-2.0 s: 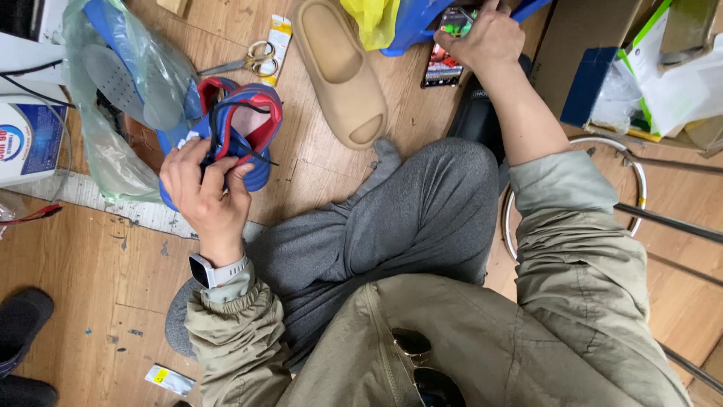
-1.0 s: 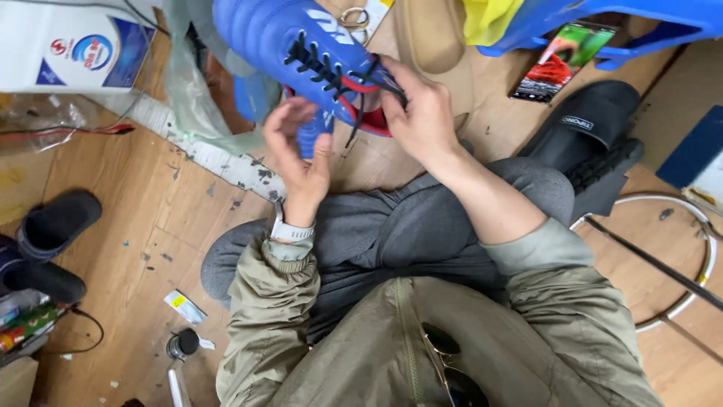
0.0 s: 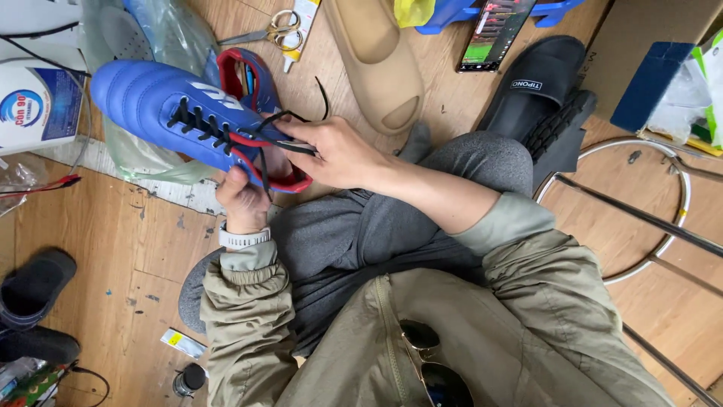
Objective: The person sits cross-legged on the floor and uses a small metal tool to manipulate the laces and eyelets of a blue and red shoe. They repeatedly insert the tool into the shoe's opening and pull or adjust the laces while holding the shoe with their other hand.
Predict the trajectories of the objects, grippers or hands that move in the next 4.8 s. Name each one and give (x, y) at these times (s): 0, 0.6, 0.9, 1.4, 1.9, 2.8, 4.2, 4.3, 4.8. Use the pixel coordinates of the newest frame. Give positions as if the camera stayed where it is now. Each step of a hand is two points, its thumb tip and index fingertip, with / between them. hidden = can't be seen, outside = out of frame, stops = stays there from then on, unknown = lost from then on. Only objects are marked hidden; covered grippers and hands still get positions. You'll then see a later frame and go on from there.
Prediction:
blue and red shoe with black laces: (198, 122) (184, 129) (208, 109) (233, 113) (231, 112) (232, 110) (232, 122) (230, 125) (245, 126)
small thin metal tool: (296, 147) (363, 60) (341, 78) (311, 140) (301, 157) (300, 157) (301, 154) (305, 152) (309, 140)
left hand: (229, 173)/(236, 137) (210, 142)/(221, 134) (236, 156)/(232, 123) (267, 163)/(258, 134) (266, 165)/(255, 131) (265, 161)/(252, 133) (224, 156)/(240, 109) (212, 159)/(207, 126) (241, 142)/(135, 139)
right hand: (289, 151)/(275, 133) (354, 70)/(353, 66) (352, 90)/(325, 63) (295, 142)/(288, 137) (289, 151)/(286, 133) (288, 147)/(288, 132) (293, 136)/(285, 129) (294, 135)/(286, 127) (310, 126)/(291, 106)

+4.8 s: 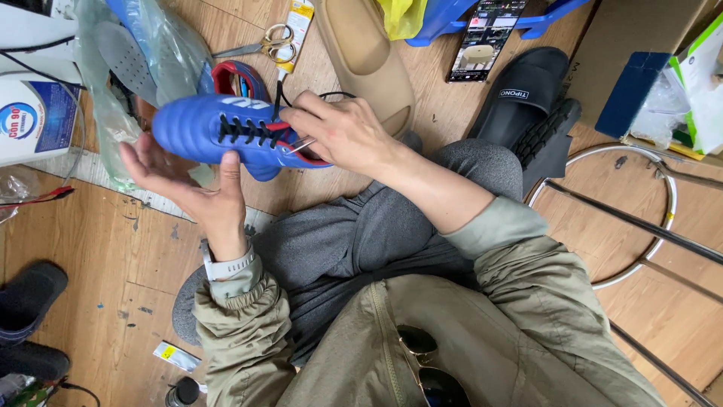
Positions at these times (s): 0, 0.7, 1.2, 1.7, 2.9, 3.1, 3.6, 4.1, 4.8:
blue and red shoe with black laces: (239, 131) (203, 150) (204, 151) (201, 152) (208, 148) (209, 149) (210, 148) (187, 165) (209, 160)
small thin metal tool: (304, 146) (297, 104) (292, 111) (279, 111) (273, 122) (272, 123) (272, 122) (270, 174) (273, 176)
left hand: (235, 147)/(127, 144) (196, 158)/(230, 159) (191, 168)/(220, 148) (186, 160)/(219, 148) (196, 156)/(226, 169) (195, 154)/(221, 166) (194, 156)/(223, 167) (197, 181)/(201, 145) (210, 193)/(207, 146)
right hand: (304, 132)/(285, 112) (321, 128)/(298, 98) (305, 125)/(293, 104) (291, 122)/(288, 119) (292, 132)/(287, 123) (290, 133)/(288, 124) (290, 128)/(285, 123) (284, 182)/(283, 179) (288, 181)/(286, 195)

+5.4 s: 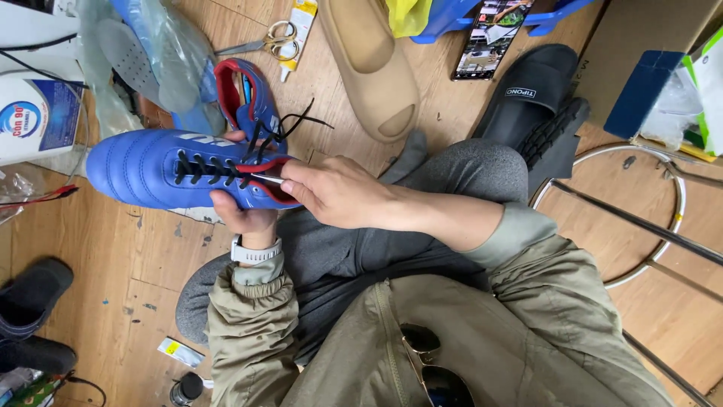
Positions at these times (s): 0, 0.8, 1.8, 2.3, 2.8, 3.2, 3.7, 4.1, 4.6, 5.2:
small thin metal tool: (270, 179) (271, 181) (277, 192) (278, 184) (280, 191) (279, 180) (279, 180) (288, 177) (279, 183) (278, 187)
left hand: (221, 197)/(230, 142) (224, 198)/(223, 144) (224, 194)/(244, 145) (229, 192)/(217, 150) (239, 192)/(227, 156) (211, 187)/(213, 154) (229, 189)/(226, 144) (225, 191)/(219, 149) (221, 191)/(228, 143) (216, 189)/(240, 144)
right hand: (289, 181)/(288, 189) (289, 183)/(284, 192) (293, 190)/(296, 204) (291, 188)/(294, 192) (293, 197)/(289, 198) (293, 188)/(299, 188) (297, 183)/(295, 183) (295, 183)/(303, 180) (293, 189)/(299, 187) (296, 192)/(296, 189)

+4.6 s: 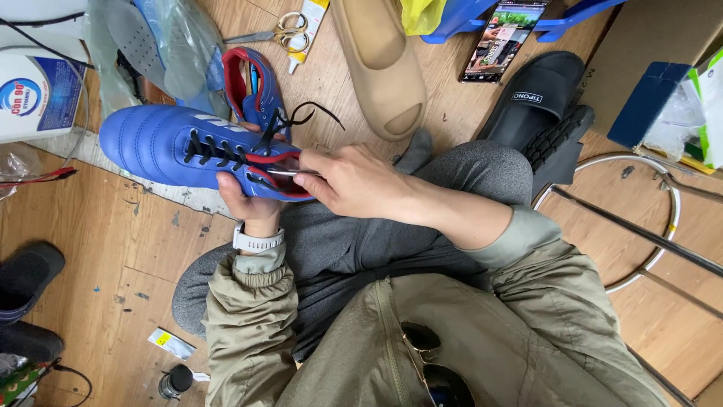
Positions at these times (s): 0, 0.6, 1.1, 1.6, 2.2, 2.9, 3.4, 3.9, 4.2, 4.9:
left hand: (227, 178)/(235, 130) (222, 176)/(248, 131) (232, 177)/(225, 134) (233, 177)/(228, 131) (238, 176)/(232, 134) (241, 177)/(232, 136) (234, 178)/(234, 134) (245, 172)/(250, 134) (229, 176)/(237, 134) (227, 173)/(235, 133)

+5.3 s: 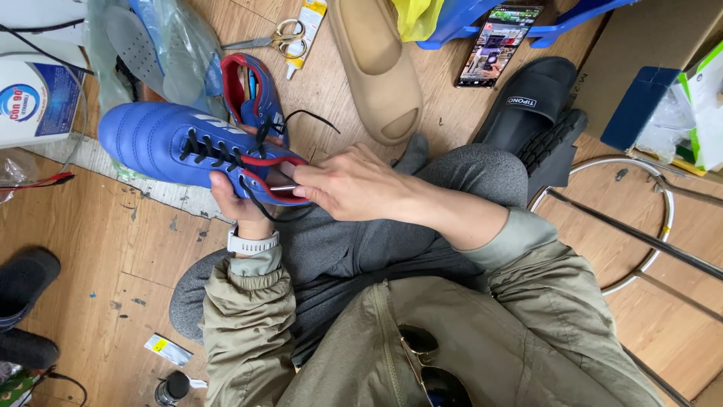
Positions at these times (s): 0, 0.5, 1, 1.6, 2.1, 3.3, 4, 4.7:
blue and red shoe with black laces: (206, 151) (217, 144) (262, 124) (315, 187) (310, 187) (304, 159) (305, 170) (307, 180)
small thin metal tool: (286, 188) (342, 132) (311, 146) (335, 178) (327, 155) (323, 154) (351, 137) (344, 147)
left hand: (218, 178)/(226, 141) (188, 163)/(250, 128) (252, 136)/(238, 117) (315, 211)/(299, 165) (328, 183)/(311, 136) (310, 165)/(279, 118) (315, 183)/(297, 129) (313, 183)/(301, 137)
right hand: (303, 186)/(290, 179) (325, 170)/(323, 149) (306, 154)/(314, 154) (339, 178)/(343, 172) (322, 149)/(326, 145) (340, 151)/(338, 150) (315, 155)/(326, 158) (334, 146)/(346, 159)

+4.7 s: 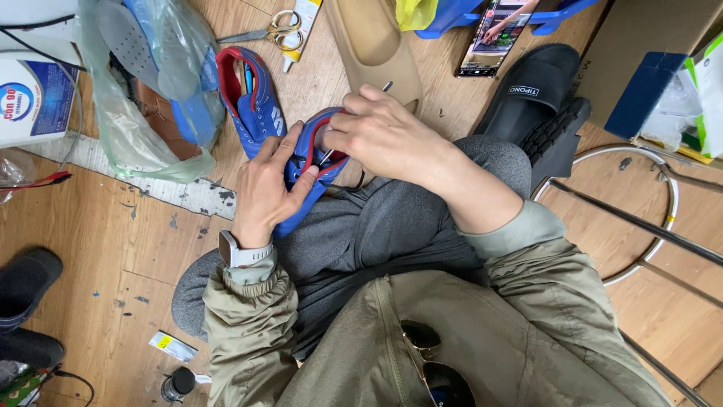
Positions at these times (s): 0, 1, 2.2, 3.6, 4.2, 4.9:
small thin metal tool: (345, 135) (334, 144) (348, 130) (340, 143) (336, 153) (333, 148)
right hand: (334, 134)/(347, 147) (332, 133)/(342, 144) (327, 140)/(337, 152) (348, 145)/(344, 155) (349, 142)/(333, 160) (342, 148)/(314, 139)

